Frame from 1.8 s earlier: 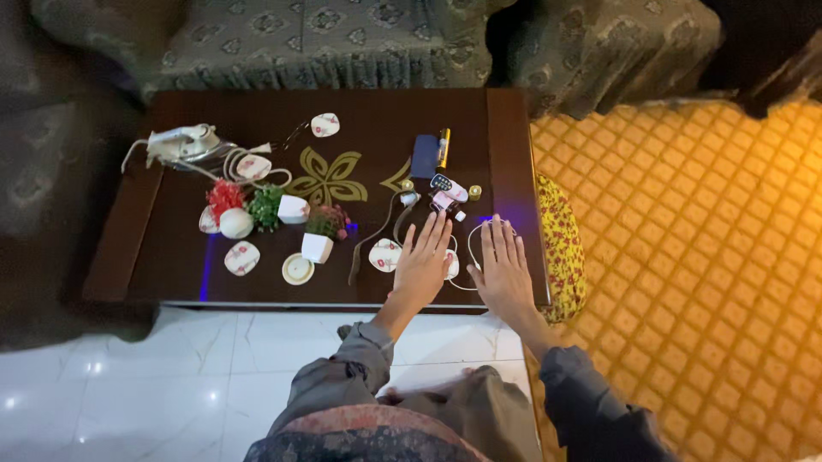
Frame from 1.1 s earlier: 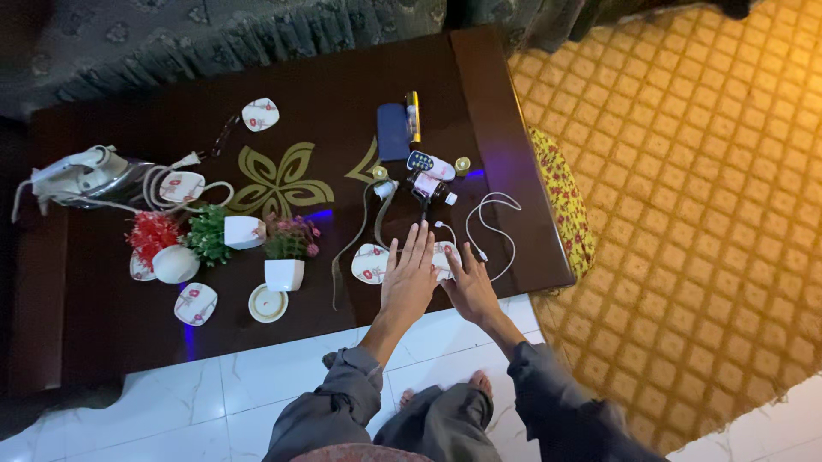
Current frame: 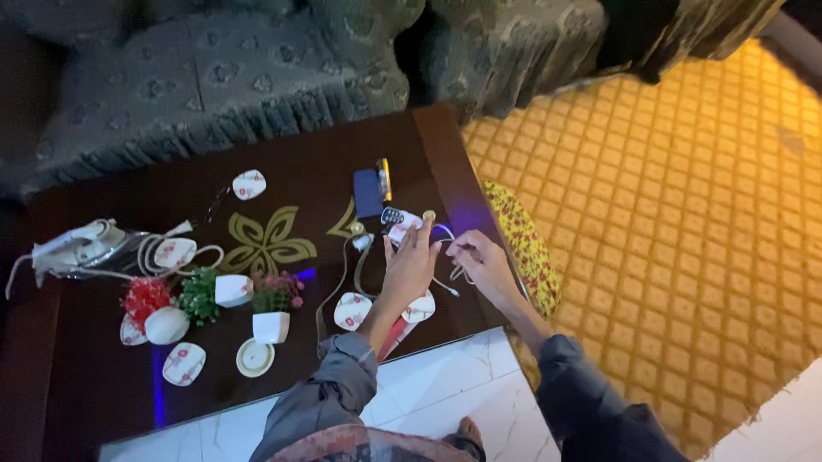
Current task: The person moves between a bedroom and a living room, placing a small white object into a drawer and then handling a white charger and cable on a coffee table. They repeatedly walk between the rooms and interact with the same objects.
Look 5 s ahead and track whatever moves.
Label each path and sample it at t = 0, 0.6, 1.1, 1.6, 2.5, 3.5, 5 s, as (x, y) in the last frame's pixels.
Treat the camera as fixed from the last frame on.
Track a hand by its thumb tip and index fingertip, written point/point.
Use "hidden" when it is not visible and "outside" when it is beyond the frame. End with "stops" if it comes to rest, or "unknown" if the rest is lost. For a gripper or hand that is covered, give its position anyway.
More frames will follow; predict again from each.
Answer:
white charging cable: (453, 261) (505, 223) (556, 250) (585, 280) (570, 221) (520, 189) (481, 200)
left hand: (438, 247)/(424, 216) (494, 190)/(496, 205) (604, 144)/(624, 155) (595, 166)/(590, 170) (613, 201)/(602, 237) (518, 160)/(513, 172) (488, 139)/(492, 158)
right hand: (457, 253)/(456, 250) (545, 193)/(548, 176) (571, 194)/(553, 186) (589, 239)/(582, 228) (604, 186)/(588, 196) (525, 220)/(536, 208) (487, 234)/(486, 229)

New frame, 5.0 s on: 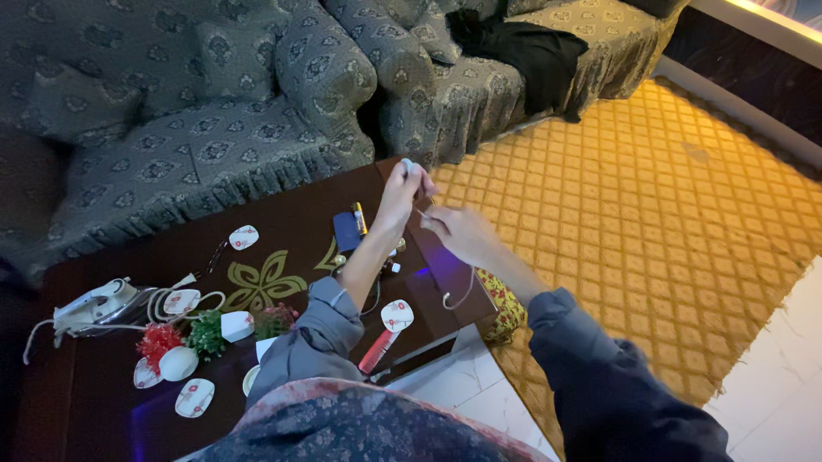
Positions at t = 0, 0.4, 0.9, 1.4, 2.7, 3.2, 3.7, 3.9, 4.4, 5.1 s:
white charging cable: (421, 205) (429, 208) (438, 219) (424, 196) (433, 224) (425, 208) (410, 192) (415, 199) (435, 217) (444, 227)
left hand: (418, 164)/(424, 176) (427, 185)/(421, 200) (437, 189)/(419, 219) (419, 164)/(430, 175) (434, 194)/(426, 224) (422, 180)/(431, 199) (420, 185)/(425, 194) (424, 196)/(425, 205) (427, 193)/(437, 230) (448, 194)/(451, 230)
right hand: (427, 225)/(427, 223) (429, 216)/(433, 207) (447, 196)/(442, 191) (434, 222)/(428, 223) (449, 194)/(446, 193) (443, 219)/(442, 213) (429, 239)/(426, 230) (428, 232)/(425, 231) (434, 216)/(440, 213) (453, 212)/(458, 207)

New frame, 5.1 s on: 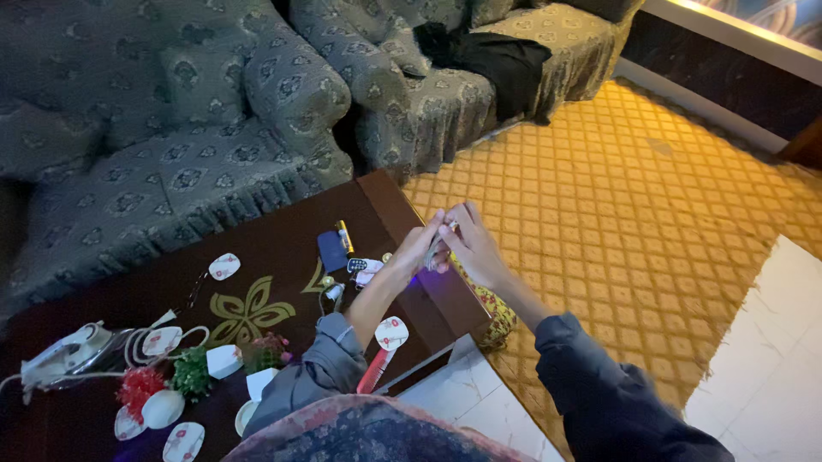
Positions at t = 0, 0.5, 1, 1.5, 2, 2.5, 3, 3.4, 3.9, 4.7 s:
white charging cable: (437, 244) (453, 237) (485, 255) (547, 272) (681, 305) outside outside outside outside outside
left hand: (437, 211)/(443, 246) (449, 203)/(448, 243) (483, 218)/(487, 255) (556, 235)/(552, 269) (690, 268)/(682, 295) outside/(815, 322) outside outside outside outside
right hand: (444, 228)/(449, 223) (452, 242)/(448, 227) (478, 241)/(483, 238) (550, 254)/(560, 255) (701, 279)/(702, 286) outside outside outside outside outside

